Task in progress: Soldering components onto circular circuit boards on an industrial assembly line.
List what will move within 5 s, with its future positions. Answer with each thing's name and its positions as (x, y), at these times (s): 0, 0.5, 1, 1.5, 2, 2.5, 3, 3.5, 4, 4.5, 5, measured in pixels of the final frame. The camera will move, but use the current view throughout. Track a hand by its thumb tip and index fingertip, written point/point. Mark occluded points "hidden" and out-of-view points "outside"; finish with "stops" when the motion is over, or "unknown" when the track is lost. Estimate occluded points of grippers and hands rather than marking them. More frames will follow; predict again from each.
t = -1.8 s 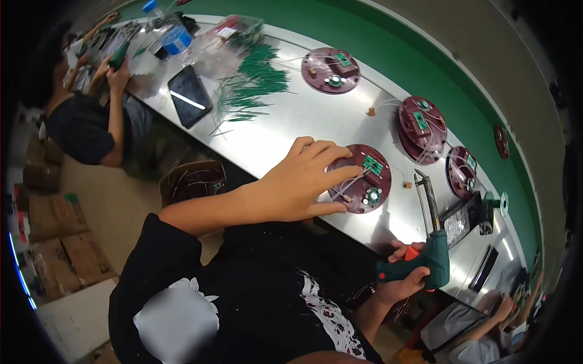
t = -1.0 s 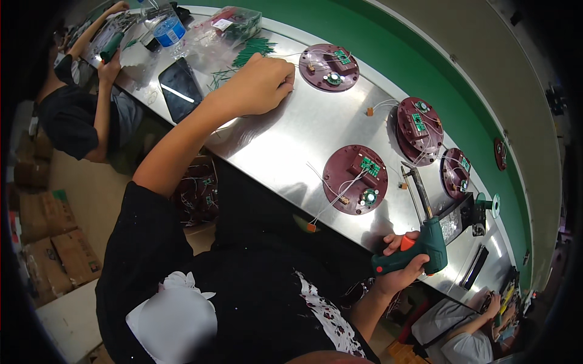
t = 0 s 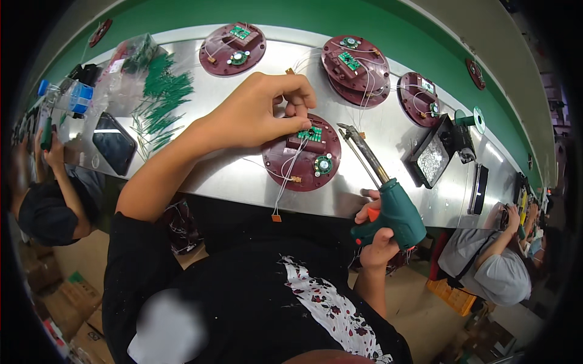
green soldering gun: (395, 207) (385, 213) (388, 215) (397, 214) (407, 212) (415, 218) (396, 211) (390, 211) (408, 211) (412, 207) (416, 204)
maroon disc with circuit board: (302, 153) (302, 153) (302, 153) (302, 153) (302, 153) (310, 160) (312, 161) (315, 160) (316, 158) (323, 163) (264, 26)
left hand: (307, 124)/(308, 110) (310, 133)/(314, 118) (311, 133)/(315, 121) (312, 134)/(313, 123) (317, 127)/(318, 119) (324, 140)/(315, 137) (318, 145)/(307, 141) (318, 146)/(307, 143) (318, 146)/(306, 141) (316, 160)/(312, 136) (285, 45)/(268, 8)
right hand: (389, 233)/(376, 194) (371, 235)/(362, 210) (374, 237)/(362, 211) (387, 239)/(371, 204) (401, 240)/(384, 199) (411, 244)/(389, 200) (394, 238)/(375, 199) (382, 234)/(373, 200) (402, 238)/(381, 202) (411, 231)/(388, 197) (414, 228)/(395, 198)

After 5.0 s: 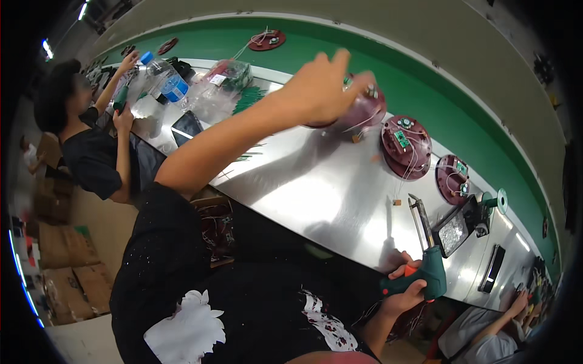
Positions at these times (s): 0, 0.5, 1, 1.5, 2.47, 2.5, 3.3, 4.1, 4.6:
green soldering gun: (430, 268) (433, 267) (439, 267) (442, 267) (442, 266) (443, 267) (443, 273) (401, 276) (390, 269)
maroon disc with circuit board: (357, 106) (396, 90) stops
maroon disc with circuit board: (267, 40) (288, 39) (326, 119) (309, 189) stops
left hand: (360, 117)/(353, 81) (300, 44)/(278, 29) (335, 146)/(336, 97) (288, 158)/(283, 142) (259, 139)/(255, 139) (263, 141)/(259, 140) (322, 165)/(318, 160) (350, 201)/(353, 191) (349, 200)/(352, 190)
right hand: (424, 286)/(414, 261) (430, 282)/(417, 261) (436, 283)/(420, 262) (445, 280)/(423, 261) (443, 276)/(422, 260) (444, 277)/(423, 261) (440, 283)/(423, 264) (389, 293)/(389, 262) (373, 283)/(385, 256)

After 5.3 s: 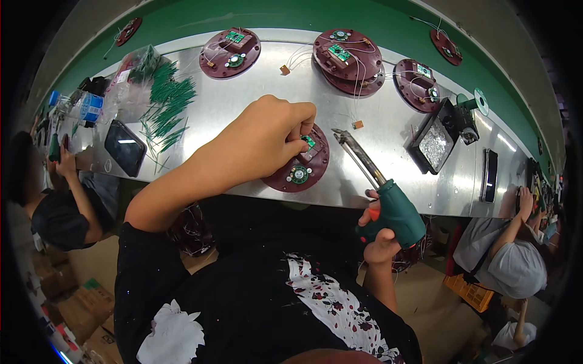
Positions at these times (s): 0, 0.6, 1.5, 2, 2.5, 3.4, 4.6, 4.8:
green soldering gun: (396, 207) (415, 206) (425, 210) (407, 220) (399, 222) (410, 219) (420, 211) (417, 212)
maroon disc with circuit board: (297, 158) (314, 174) (318, 174) (317, 176) (319, 177) (319, 177) outside outside
maroon disc with circuit board: (128, 31) (128, 31) (128, 31) (128, 31) (128, 31) (128, 31) (213, 2) (218, 1)
left hand: (302, 143)/(300, 131) (325, 164)/(323, 150) (331, 157)/(325, 152) (330, 162)/(320, 156) (323, 165)/(317, 158) (323, 165)/(315, 159) outside (229, 4)/outside
right hand: (386, 235)/(376, 198) (412, 234)/(395, 194) (424, 239)/(402, 199) (401, 247)/(383, 211) (392, 246)/(377, 218) (406, 247)/(388, 207) (417, 237)/(401, 203) (417, 235)/(401, 204)

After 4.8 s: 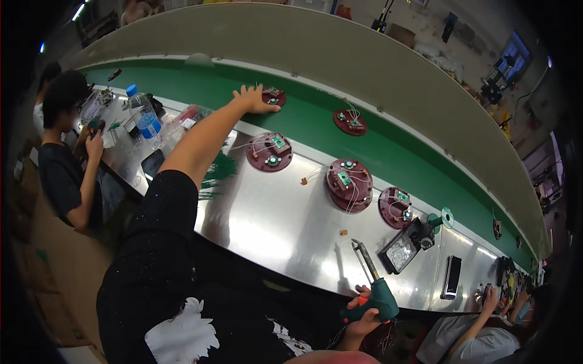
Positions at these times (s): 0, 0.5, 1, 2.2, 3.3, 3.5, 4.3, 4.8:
green soldering gun: (380, 297) (390, 295) (391, 279) (364, 289) (353, 287) (362, 289) (371, 289) (374, 296)
maroon disc with circuit board: (271, 97) (300, 161) (300, 240) stops
left hand: (277, 104)/(258, 80) (294, 185)/(287, 141) (276, 228)/(262, 205) (311, 222)/(311, 212) (312, 227)/(312, 219) (313, 228)/(314, 219) (305, 224)/(305, 218) (320, 237)/(315, 232)
right hand: (377, 312)/(368, 292) (387, 310)/(373, 291) (396, 293)/(372, 277) (357, 305)/(351, 281) (334, 302)/(339, 283) (349, 303)/(345, 285) (362, 305)/(352, 283) (367, 312)/(355, 288)

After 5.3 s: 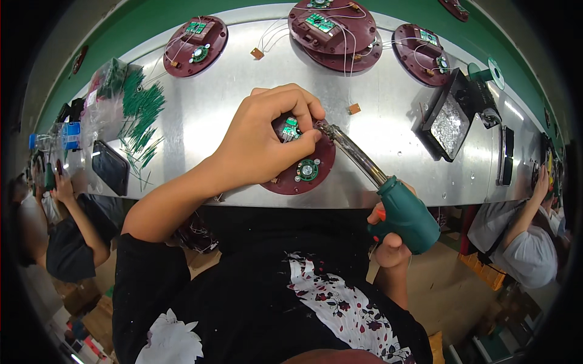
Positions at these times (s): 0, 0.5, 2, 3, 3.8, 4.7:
green soldering gun: (404, 207) (420, 212) (425, 207) (430, 200) (385, 210) (374, 212)
maroon disc with circuit board: (296, 156) (294, 156) (475, 12) stops
maroon disc with circuit board: (195, 46) (195, 46) (240, 82) (271, 165) stops
left hand: (315, 137)/(302, 134) (315, 135)/(303, 131) (257, 111)/(244, 46) (162, 138)/(161, 137) (263, 153)/(248, 146) (270, 154)/(251, 149)
right hand: (387, 240)/(379, 200) (405, 243)/(387, 200) (418, 239)/(399, 188) (425, 234)/(412, 182) (374, 245)/(365, 193) (354, 251)/(359, 187)

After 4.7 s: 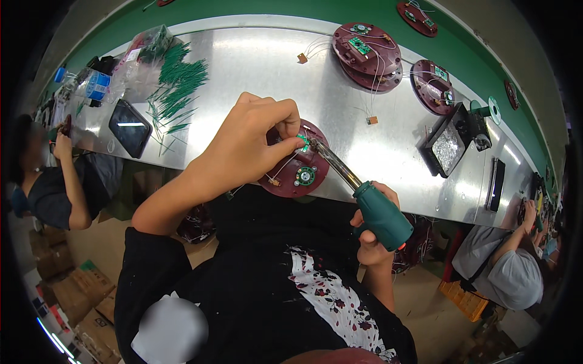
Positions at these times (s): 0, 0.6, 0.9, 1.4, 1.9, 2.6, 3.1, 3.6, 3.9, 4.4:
green soldering gun: (379, 209) (402, 208) (405, 208) (403, 211) (386, 212) (381, 211) (398, 208) (406, 201) (416, 203) (422, 197)
maroon disc with circuit board: (293, 158) (293, 158) (293, 158) (294, 159) (294, 160) (295, 160) (295, 160) (296, 157) (288, 152) outside
left hand: (300, 144)/(287, 135) (300, 137)/(291, 130) (308, 137)/(303, 131) (311, 145)/(303, 140) (305, 147)/(297, 144) (306, 146)/(297, 142) (306, 146)/(297, 142) (304, 160)/(311, 129) (276, 182)/(314, 116) outside
right hand: (361, 240)/(367, 189) (390, 237)/(380, 197) (397, 236)/(382, 195) (395, 237)/(381, 198) (370, 241)/(374, 191) (362, 240)/(376, 189) (385, 234)/(375, 198) (397, 230)/(385, 191) (412, 231)/(393, 193) (421, 223)/(402, 192)

